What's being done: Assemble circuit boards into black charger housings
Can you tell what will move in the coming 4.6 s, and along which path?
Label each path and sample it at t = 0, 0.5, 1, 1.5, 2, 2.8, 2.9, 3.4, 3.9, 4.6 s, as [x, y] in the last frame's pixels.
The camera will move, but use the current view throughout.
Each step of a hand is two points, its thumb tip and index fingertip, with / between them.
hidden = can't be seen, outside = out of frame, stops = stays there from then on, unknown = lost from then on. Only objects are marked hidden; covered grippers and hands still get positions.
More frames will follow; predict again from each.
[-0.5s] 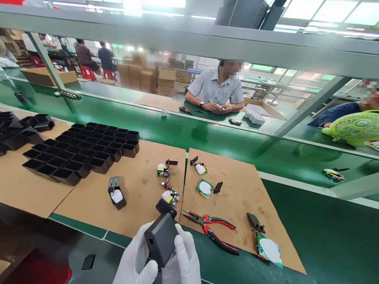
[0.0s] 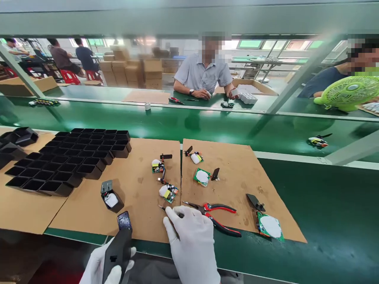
black charger housing with circuit board and plug cap: [158, 241] [155, 246] [174, 244] [174, 249] [173, 250] [173, 249] [172, 249] [167, 246] [166, 241] [158, 233]
black tweezers: [165, 210] [179, 218] [225, 274] [221, 277] [218, 279] [203, 264] [201, 264] [202, 260] [199, 230] [207, 250]
right hand: [169, 218]/[166, 212] [179, 218]/[174, 208] [215, 265]/[203, 252] unknown

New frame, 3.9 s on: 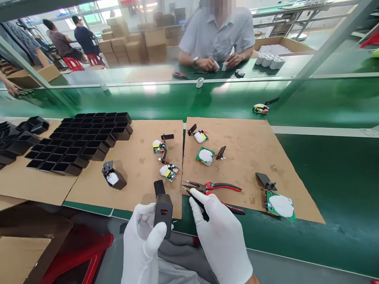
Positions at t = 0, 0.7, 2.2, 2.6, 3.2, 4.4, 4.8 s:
black charger housing with circuit board and plug cap: [163, 215] [156, 208] hidden hidden [169, 216] [164, 220] [159, 219]
black tweezers: [200, 207] [205, 225] hidden hidden [217, 247] [195, 229] [188, 231]
left hand: [163, 219]/[154, 210] [159, 211]/[143, 205] unknown
right hand: [195, 199]/[193, 189] [187, 211]/[184, 216] unknown

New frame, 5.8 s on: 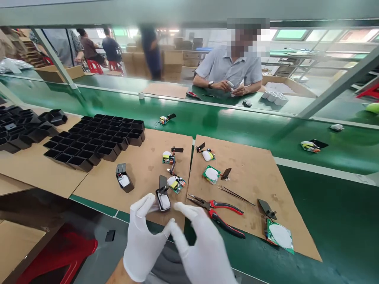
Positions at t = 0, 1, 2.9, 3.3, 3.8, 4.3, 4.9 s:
black charger housing with circuit board and plug cap: [163, 200] [165, 202] [199, 209] [198, 211] [164, 216] [174, 222] [176, 223]
black tweezers: [237, 196] [237, 196] [237, 196] [237, 196] [237, 196] [235, 196] [215, 244]
left hand: [163, 213]/[153, 196] [160, 201]/[160, 192] [166, 221]/[155, 192] [163, 218]/[158, 198] [162, 213]/[165, 198] [172, 229]/[166, 206] [177, 236]/[161, 207]
right hand: [181, 215]/[183, 199] [165, 205]/[162, 194] [193, 216]/[194, 196] [204, 217]/[187, 203] [180, 219]/[180, 205] [231, 193]/[229, 193] [205, 235]/[194, 223]

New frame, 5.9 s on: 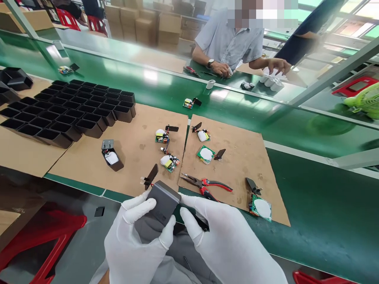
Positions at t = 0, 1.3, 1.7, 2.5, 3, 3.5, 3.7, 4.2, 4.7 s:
black charger housing with circuit board and plug cap: [163, 203] [158, 200] [159, 204] [163, 207] [163, 210] [145, 175] [155, 177] [151, 177] [151, 177]
black tweezers: [198, 219] [208, 227] [204, 225] [193, 219] [187, 220] [231, 169] [235, 174] stops
left hand: [164, 209]/[151, 202] [158, 206]/[144, 195] [160, 208]/[148, 197] [160, 213]/[155, 211] [159, 214]/[153, 213] [144, 183]/[142, 174] [153, 187]/[141, 170] [153, 178]/[153, 172] [161, 187]/[153, 171]
right hand: [187, 209]/[173, 198] [194, 211]/[183, 210] [192, 213]/[180, 213] [184, 210]/[170, 195] [179, 215]/[164, 199] [225, 167]/[226, 163] [188, 183]/[189, 179] [153, 181]/[154, 169] [150, 176]/[146, 158]

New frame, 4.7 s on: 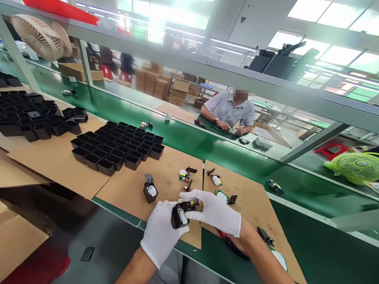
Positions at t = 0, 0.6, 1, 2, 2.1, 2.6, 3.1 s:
left hand: [182, 227]/[178, 209] [176, 210]/[178, 213] [176, 211]/[177, 212] [173, 216]/[174, 210] [173, 216]/[175, 211] [175, 229]/[173, 201] [177, 216]/[180, 205]
right hand: [186, 214]/[180, 197] [183, 206]/[182, 203] [184, 207]/[182, 206] [184, 222]/[180, 207] [184, 221]/[180, 206] [185, 219]/[179, 209] [184, 216]/[180, 208]

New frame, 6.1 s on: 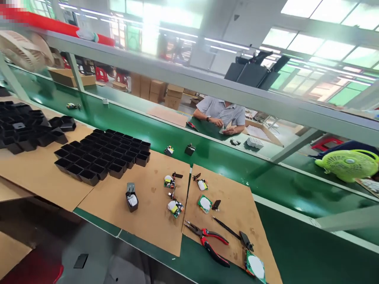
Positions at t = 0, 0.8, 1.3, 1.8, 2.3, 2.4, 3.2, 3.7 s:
empty black charger housing: [117, 170] [117, 170] [103, 213] [187, 273] outside outside outside outside
green circuit board with white pad and plug cap: [169, 151] [161, 141] [204, 185] outside outside outside outside outside

